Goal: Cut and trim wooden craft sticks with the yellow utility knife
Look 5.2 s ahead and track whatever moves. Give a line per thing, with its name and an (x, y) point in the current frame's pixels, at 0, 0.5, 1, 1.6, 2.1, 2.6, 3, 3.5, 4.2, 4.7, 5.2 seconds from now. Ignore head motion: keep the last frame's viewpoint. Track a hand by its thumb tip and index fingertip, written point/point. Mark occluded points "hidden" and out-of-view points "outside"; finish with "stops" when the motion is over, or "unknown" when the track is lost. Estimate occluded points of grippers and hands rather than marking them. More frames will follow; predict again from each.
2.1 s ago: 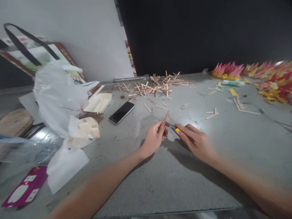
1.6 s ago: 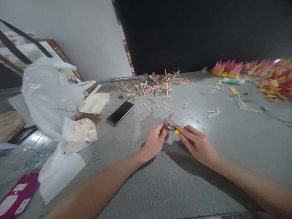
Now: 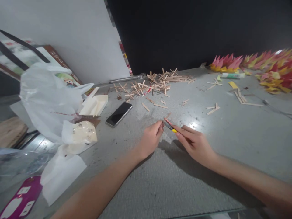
yellow utility knife: (173, 130) (173, 129) (175, 131) (175, 131) (175, 130) (175, 130) (174, 130) (205, 114) (202, 116) (200, 116) (199, 118)
wooden craft stick: (166, 119) (165, 121) (165, 122) (165, 123) (165, 122) (165, 122) (164, 122) (154, 118) (161, 119) (164, 121) (165, 121)
left hand: (162, 126)/(161, 133) (163, 127)/(162, 134) (162, 126)/(162, 133) (164, 128)/(165, 132) (164, 128)/(165, 133) (164, 128)/(165, 134) (163, 127)/(164, 132) (153, 120)/(156, 129) (159, 129)/(165, 137) (161, 132)/(168, 139) (162, 131)/(167, 141)
right hand: (178, 135)/(170, 126) (178, 133)/(169, 127) (178, 134)/(169, 128) (178, 135)/(169, 129) (178, 135)/(170, 129) (178, 135)/(169, 130) (177, 135)/(169, 131) (206, 120)/(196, 114) (205, 117)/(194, 114) (204, 118)/(193, 115) (202, 119)/(191, 117)

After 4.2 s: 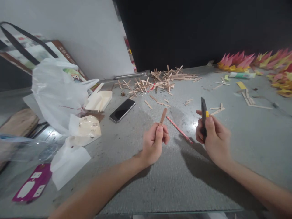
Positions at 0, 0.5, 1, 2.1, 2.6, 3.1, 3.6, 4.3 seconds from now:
yellow utility knife: (204, 116) (203, 117) (201, 118) (178, 132) (177, 130) (193, 117) (195, 117) (181, 130)
wooden craft stick: (163, 117) (166, 119) (167, 120) (168, 120) (167, 122) (163, 116) (158, 110) (166, 123)
right hand: (208, 118)/(197, 113) (207, 118)/(195, 115) (205, 120)/(194, 117) (182, 137)/(174, 127) (178, 134)/(171, 129) (194, 122)/(190, 114) (192, 123)/(194, 114) (181, 136)/(175, 124)

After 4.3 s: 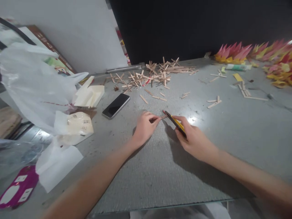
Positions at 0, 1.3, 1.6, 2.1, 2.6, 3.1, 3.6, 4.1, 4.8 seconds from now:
yellow utility knife: (177, 124) (168, 126) (166, 125) (165, 122) (166, 123) (166, 123) (166, 122) (169, 123) (173, 121)
wooden craft stick: (162, 118) (162, 117) (162, 117) (162, 116) (162, 116) (163, 116) (163, 116) (161, 113) (162, 111)
right hand: (178, 131)/(172, 119) (175, 137)/(166, 122) (174, 138)/(165, 122) (173, 135)/(164, 121) (173, 134)/(165, 120) (173, 134)/(164, 120) (173, 135)/(165, 121) (175, 134)/(164, 122) (179, 131)/(166, 119)

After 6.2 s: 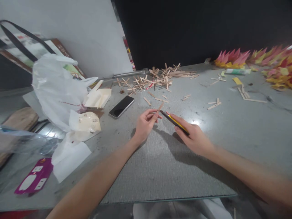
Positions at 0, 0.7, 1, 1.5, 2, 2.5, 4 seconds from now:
left hand: (159, 114)/(159, 113) (163, 117)/(159, 111) (163, 117)/(157, 106) (164, 118)/(156, 107) (163, 117)/(155, 106) (164, 117)/(155, 104) (166, 120)/(161, 105)

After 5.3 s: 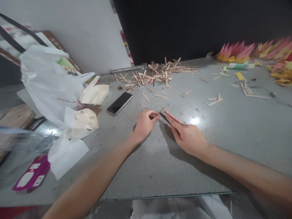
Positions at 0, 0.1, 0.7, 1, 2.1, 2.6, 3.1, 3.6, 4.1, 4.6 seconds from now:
yellow utility knife: (167, 120) (167, 120) (166, 120) (166, 120) (166, 120) (165, 121) (165, 121) (164, 121) (164, 121) (177, 117)
wooden craft stick: (162, 111) (162, 111) (161, 112) (161, 112) (162, 112) (162, 112) (162, 112) (162, 112) (162, 113) (158, 105)
red patterned pencil: (173, 118) (173, 118) (173, 118) (173, 118) (176, 118) (188, 112) stops
left hand: (159, 116)/(159, 116) (159, 116)/(159, 117) (159, 115)/(160, 117) (159, 116)/(159, 117) (159, 114)/(158, 119) (159, 115)/(158, 119) (159, 114)/(159, 119) (158, 115)/(158, 119) (159, 115)/(159, 119) (155, 111)/(155, 113)
right hand: (175, 129)/(166, 113) (175, 129)/(166, 114) (174, 129)/(166, 114) (174, 129)/(166, 113) (171, 127)/(165, 116) (171, 129)/(165, 116) (171, 129)/(165, 116) (171, 131)/(164, 117) (171, 129)/(164, 116) (180, 123)/(174, 110)

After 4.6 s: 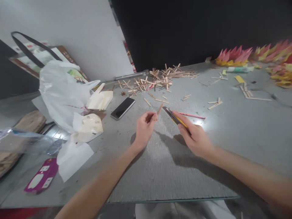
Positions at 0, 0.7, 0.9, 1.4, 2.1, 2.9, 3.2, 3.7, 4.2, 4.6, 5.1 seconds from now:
yellow utility knife: (178, 120) (175, 124) (175, 124) (173, 125) (175, 128) (173, 129) (175, 125) (169, 125) stops
wooden craft stick: (159, 109) (159, 110) (158, 111) (159, 115) (160, 113) (159, 111) (158, 109) (164, 115) (163, 116) stops
left hand: (157, 115)/(156, 117) (160, 116)/(158, 115) (160, 117)/(158, 116) (159, 119)/(158, 114) (160, 120)/(159, 114) (160, 117)/(158, 111) (160, 115)/(157, 112) (161, 120)/(161, 122) (162, 119)/(162, 122) (161, 121)/(162, 124) (159, 122)/(161, 123)
right hand: (180, 127)/(174, 114) (180, 131)/(172, 119) (180, 131)/(172, 119) (177, 131)/(169, 121) (176, 127)/(169, 120) (174, 125)/(168, 119) (176, 125)/(171, 116) (177, 135)/(169, 121) (177, 135)/(168, 122) (177, 137)/(167, 123) (175, 139)/(166, 123)

